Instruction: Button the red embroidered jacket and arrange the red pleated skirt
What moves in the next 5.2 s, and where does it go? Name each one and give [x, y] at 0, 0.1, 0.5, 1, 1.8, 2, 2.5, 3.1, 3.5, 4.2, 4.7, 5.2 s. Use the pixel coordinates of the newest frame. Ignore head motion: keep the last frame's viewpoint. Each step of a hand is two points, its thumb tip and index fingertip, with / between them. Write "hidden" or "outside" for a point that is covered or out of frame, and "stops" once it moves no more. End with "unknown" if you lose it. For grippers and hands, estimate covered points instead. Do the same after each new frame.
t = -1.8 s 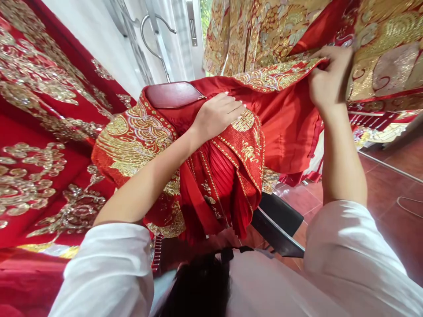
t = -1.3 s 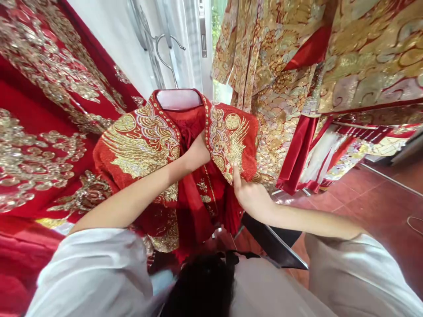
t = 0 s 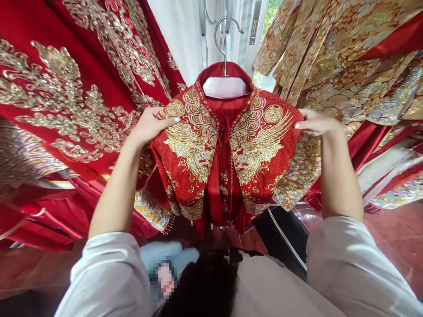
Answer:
red embroidered jacket: [221, 151] [222, 152] [225, 150] [223, 148] [222, 147] [222, 143] [221, 144] [224, 143] stops
left hand: [181, 122]/[175, 123] [182, 121]/[171, 119] [215, 162]/[194, 146] [218, 188]/[223, 187] [225, 212]/[226, 209] [228, 211]/[228, 207] [213, 212]/[214, 213] [219, 210]/[216, 209] [222, 212]/[218, 209] [224, 210]/[219, 206] [224, 213]/[220, 209] [223, 214]/[219, 212]
right hand: [283, 124]/[281, 126] [280, 129]/[283, 129] [242, 160]/[262, 142] [255, 169]/[244, 155] [236, 194]/[241, 180] [229, 190]/[231, 175] [231, 204]/[231, 193] [234, 214]/[237, 212] [227, 214]/[231, 209] [226, 214]/[231, 211] [225, 213]/[228, 211] [222, 215]/[225, 220]

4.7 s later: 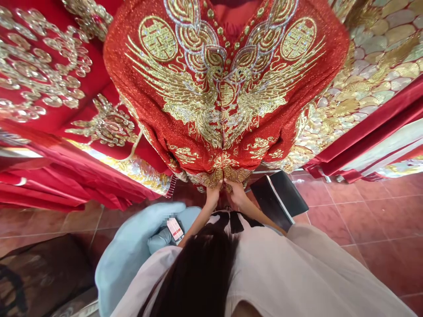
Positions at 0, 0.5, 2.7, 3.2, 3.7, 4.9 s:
red embroidered jacket: [223, 97] [225, 99] [223, 108] [224, 105] [226, 99] [224, 114]
right hand: [223, 180]/[227, 178] [221, 183]/[223, 186] [231, 82]/[233, 83] unknown

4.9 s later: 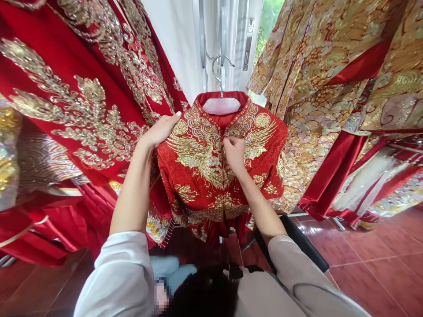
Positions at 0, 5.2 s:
left hand: [181, 114]/[188, 126] [219, 177]/[214, 168]

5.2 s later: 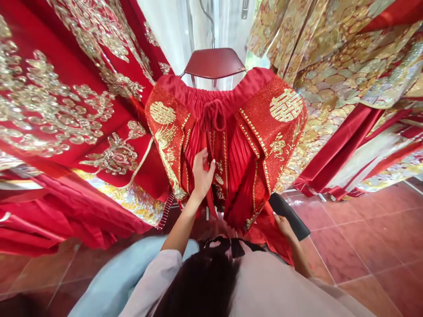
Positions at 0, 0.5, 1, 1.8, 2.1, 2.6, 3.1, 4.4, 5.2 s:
red embroidered jacket: hidden [278, 235] [277, 244] stops
red pleated skirt: [226, 145] [225, 144] [227, 151] [219, 162] [223, 155] [223, 156] [217, 151] [210, 160] [209, 190]
left hand: [213, 160]/[207, 150] [203, 149]/[202, 145] [200, 193]/[202, 194] [200, 156]/[211, 154] [194, 183]/[209, 165] [204, 145]/[204, 150] [220, 139]/[216, 144] [132, 100]/[132, 98] [145, 155]/[132, 153]

